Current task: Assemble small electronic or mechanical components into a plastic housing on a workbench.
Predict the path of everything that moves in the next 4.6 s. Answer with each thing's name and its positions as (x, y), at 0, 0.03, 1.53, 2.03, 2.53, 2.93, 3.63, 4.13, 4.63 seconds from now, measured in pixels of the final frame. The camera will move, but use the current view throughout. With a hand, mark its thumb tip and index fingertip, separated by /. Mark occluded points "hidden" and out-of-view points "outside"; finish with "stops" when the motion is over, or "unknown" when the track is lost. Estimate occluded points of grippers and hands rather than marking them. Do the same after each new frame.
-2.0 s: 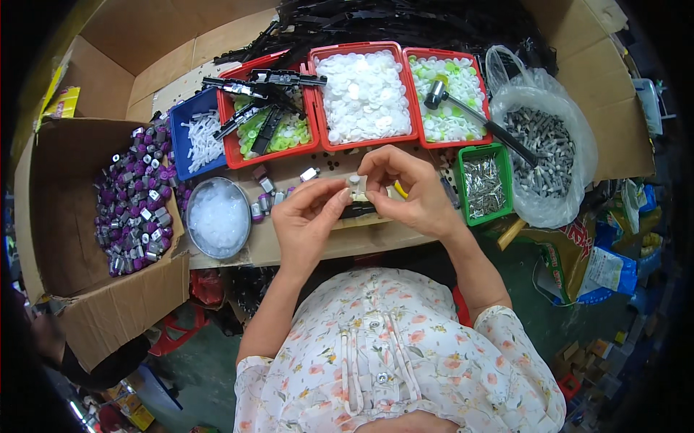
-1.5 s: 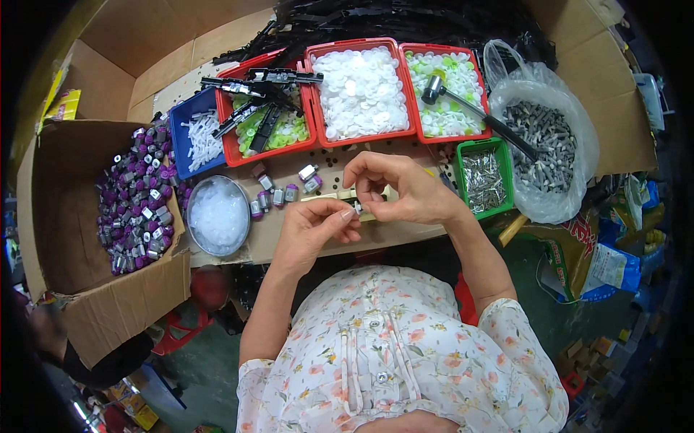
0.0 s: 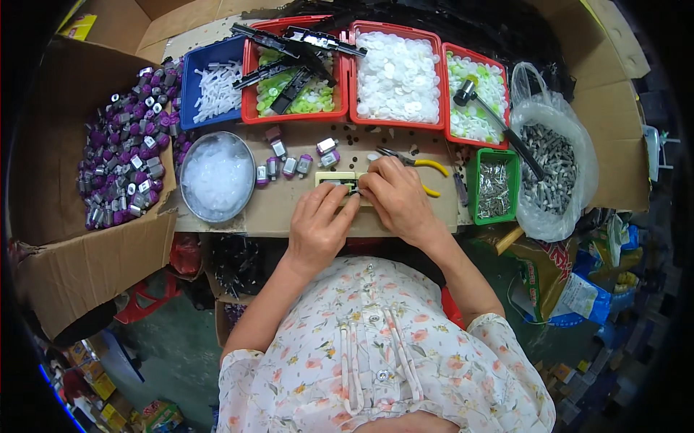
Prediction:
small white gear: (373, 157) (373, 157) (373, 157) (373, 157) (374, 155) (376, 153) (387, 182) (388, 182) (388, 197)
thin metal pin: hidden hidden hidden hidden hidden (488, 177) (394, 188) (392, 186) (392, 196)
left hand: (347, 213)/(355, 196) (347, 213)/(355, 196) (338, 214)/(351, 193) (344, 203)/(359, 186) (361, 160)/(361, 156) (372, 158)/(372, 149) (380, 179)/(384, 173) (379, 192)/(382, 177) (378, 200)/(383, 197)
right hand: (364, 195)/(365, 185) (364, 195)/(365, 185) (384, 190)/(385, 180) (449, 177)/(450, 170) (491, 189)/(494, 183) (489, 182)/(492, 180) (405, 194)/(405, 184) (399, 192)/(402, 183) (394, 200)/(397, 188)

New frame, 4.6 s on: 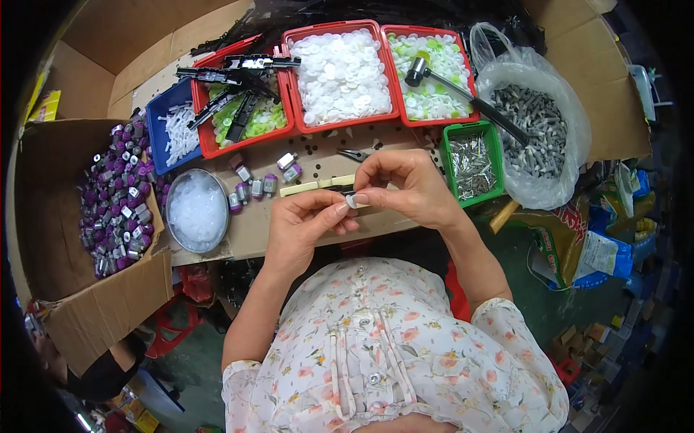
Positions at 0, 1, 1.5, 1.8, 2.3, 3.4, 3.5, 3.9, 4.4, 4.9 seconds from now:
small white gear: (351, 200) (333, 193) (330, 195) (332, 195) hidden hidden hidden hidden hidden hidden
thin metal pin: (355, 198) (334, 194) (330, 196) (332, 196) hidden hidden hidden hidden hidden hidden
white plastic rod: hidden hidden hidden hidden hidden hidden hidden hidden (164, 122) (191, 184)
gray plastic sleeve: hidden hidden hidden hidden hidden hidden (539, 122) (537, 107) (512, 99) (443, 111)
left hand: (342, 206)/(348, 201) (312, 212)/(308, 201) (324, 219)/(327, 203) (325, 221)/(332, 202) (322, 223)/(329, 205) (248, 172)/(243, 161) (205, 152)/(203, 143) (200, 134)/(199, 120) (166, 128)/(166, 126) (191, 191)/(186, 188)
right hand: (356, 202)/(359, 189) (348, 200)/(343, 191) (344, 201)/(340, 193) (346, 198)/(341, 189) (341, 207)/(332, 193) (531, 127)/(535, 124) (537, 121)/(540, 121) (537, 109)/(540, 108) (510, 101)/(511, 94) (451, 114)/(449, 101)

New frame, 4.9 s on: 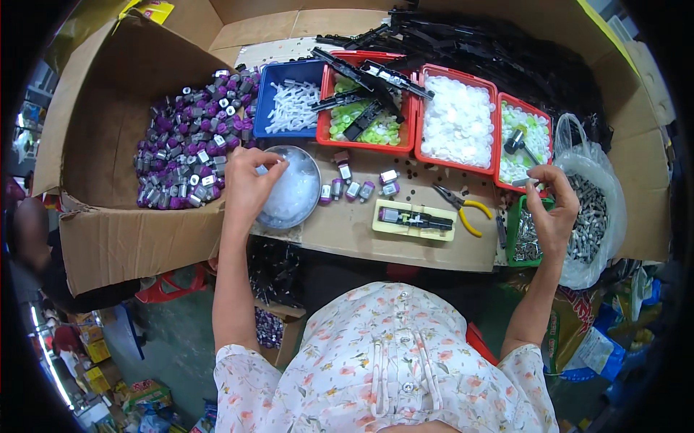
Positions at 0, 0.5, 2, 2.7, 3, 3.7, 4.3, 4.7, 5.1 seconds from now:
white plastic rod: (282, 159) (377, 192) (407, 212) hidden hidden hidden hidden hidden hidden
gray plastic sleeve: (527, 182) (441, 199) (437, 219) (434, 222) (435, 223) (433, 224) (440, 222) stops
left hand: (280, 165)/(275, 160) (362, 196)/(363, 183) (401, 217)/(402, 200) (413, 227)/(421, 217) (409, 228)/(421, 218) (410, 229)/(421, 219) (410, 229)/(421, 218) (414, 230)/(424, 214) (409, 225)/(421, 208)
right hand: (532, 187)/(535, 175) (446, 209)/(450, 191) (449, 237)/(455, 217) (443, 238)/(446, 219) (446, 235)/(447, 220) (442, 239)/(444, 223) (462, 232)/(467, 211) (544, 105)/(552, 101) (543, 70)/(551, 72)

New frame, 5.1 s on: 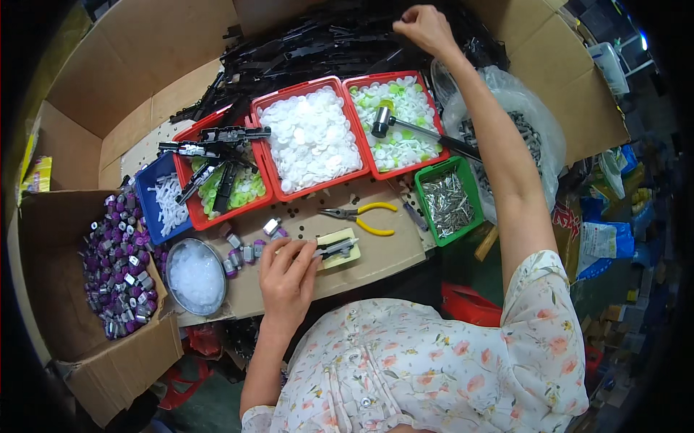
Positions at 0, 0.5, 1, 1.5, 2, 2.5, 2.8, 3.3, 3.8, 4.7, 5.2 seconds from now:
small mallet with black grip: (434, 136) (434, 136) (434, 136) (434, 136) (434, 136) (434, 136) (434, 136) (429, 130) (408, 232) (398, 252) (395, 250)
black plastic housing cover: (398, 30) (295, 146) (333, 157) (315, 227) (311, 255) (309, 255) (320, 252) stops
left hand: (314, 260)/(313, 242) (280, 224)/(267, 195) (269, 242)/(258, 221) (284, 235)/(277, 209) (276, 265)/(262, 241) (272, 268)/(260, 252) (313, 265)/(308, 249) (317, 268)/(318, 249) stops
right hand: (393, 26)/(405, 22) (300, 119)/(295, 114) (357, 167)/(361, 151) (352, 226)/(342, 214) (343, 258)/(330, 236) (335, 258)/(326, 241) (336, 258)/(327, 242) (438, 137)/(437, 126) (407, 237)/(399, 220) (396, 265)/(386, 245) (399, 260)/(389, 238)

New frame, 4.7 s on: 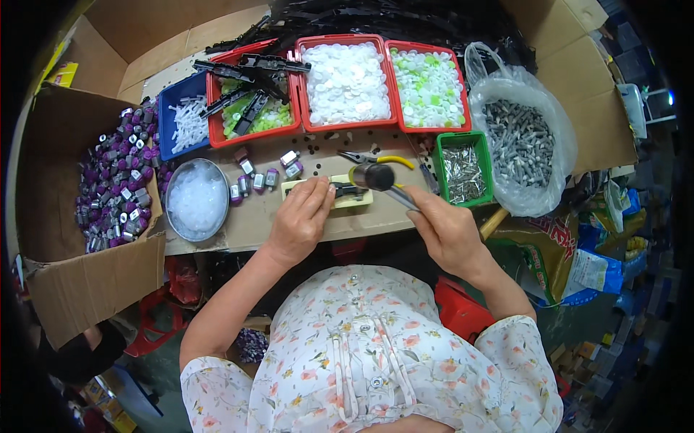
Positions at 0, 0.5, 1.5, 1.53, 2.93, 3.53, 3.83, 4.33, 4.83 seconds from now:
small mallet with black grip: (412, 204) (407, 204) (351, 198) (353, 196) (450, 133) (458, 119) stops
yellow-handled pliers: (374, 162) (374, 162) (374, 162) (374, 162) (374, 162) (379, 163) (390, 165) (374, 197) (378, 223)
black housing with motor and gears: (340, 193) (340, 193) (340, 193) (340, 193) (342, 192) (312, 182) (306, 184) (328, 203) (323, 240)
black plastic housing cover: (342, 189) (342, 189) (342, 189) (342, 189) (342, 188) (311, 184) (307, 185) (327, 205) (324, 241)
left hand: (325, 208)/(330, 189) (324, 206)/(330, 187) (341, 222)/(341, 203) (340, 222)/(340, 204) (329, 203)/(331, 189) (300, 167)/(302, 141) (317, 190)/(314, 162) (346, 215)/(340, 191) (336, 237)/(347, 246)
right hand: (407, 218)/(402, 194) (410, 216)/(404, 191) (364, 207)/(357, 179) (367, 209)/(359, 182) (444, 137)/(447, 126) (391, 184)/(395, 171) (405, 179)/(401, 172) (394, 206)/(386, 197) (396, 227)/(394, 222)

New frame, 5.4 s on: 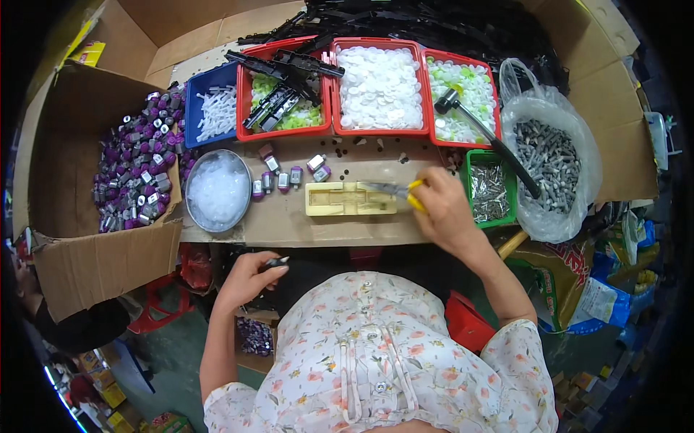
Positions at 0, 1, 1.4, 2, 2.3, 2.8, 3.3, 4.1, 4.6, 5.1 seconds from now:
yellow-handled pliers: (403, 192) (400, 171) stops
black plastic housing half: (310, 64) (305, 69) (341, 198) (344, 197) (343, 196) (343, 195) (335, 195) (359, 98) (355, 83) (355, 83)
black plastic housing half: (296, 80) (296, 80) (296, 80) (296, 80) (296, 80) (296, 80) (296, 80) (296, 80) (291, 81) (323, 116)
left hand: (285, 270)/(283, 269) (286, 264)/(282, 252) (316, 227)/(318, 214) (335, 220)/(337, 202) (338, 222)/(338, 200) (329, 225)/(333, 205) (304, 223)/(301, 207) (309, 216)/(308, 201) (310, 213)/(308, 197) (306, 218)/(307, 203)
right hand: (416, 207)/(414, 195) (339, 79)/(346, 75) (382, 209)/(379, 201) (381, 208)/(379, 201) (382, 207)/(379, 200) (370, 209)/(374, 202) (370, 209)/(374, 201) (402, 121)/(408, 114) (305, 86)/(316, 80) (363, 117)/(369, 112)

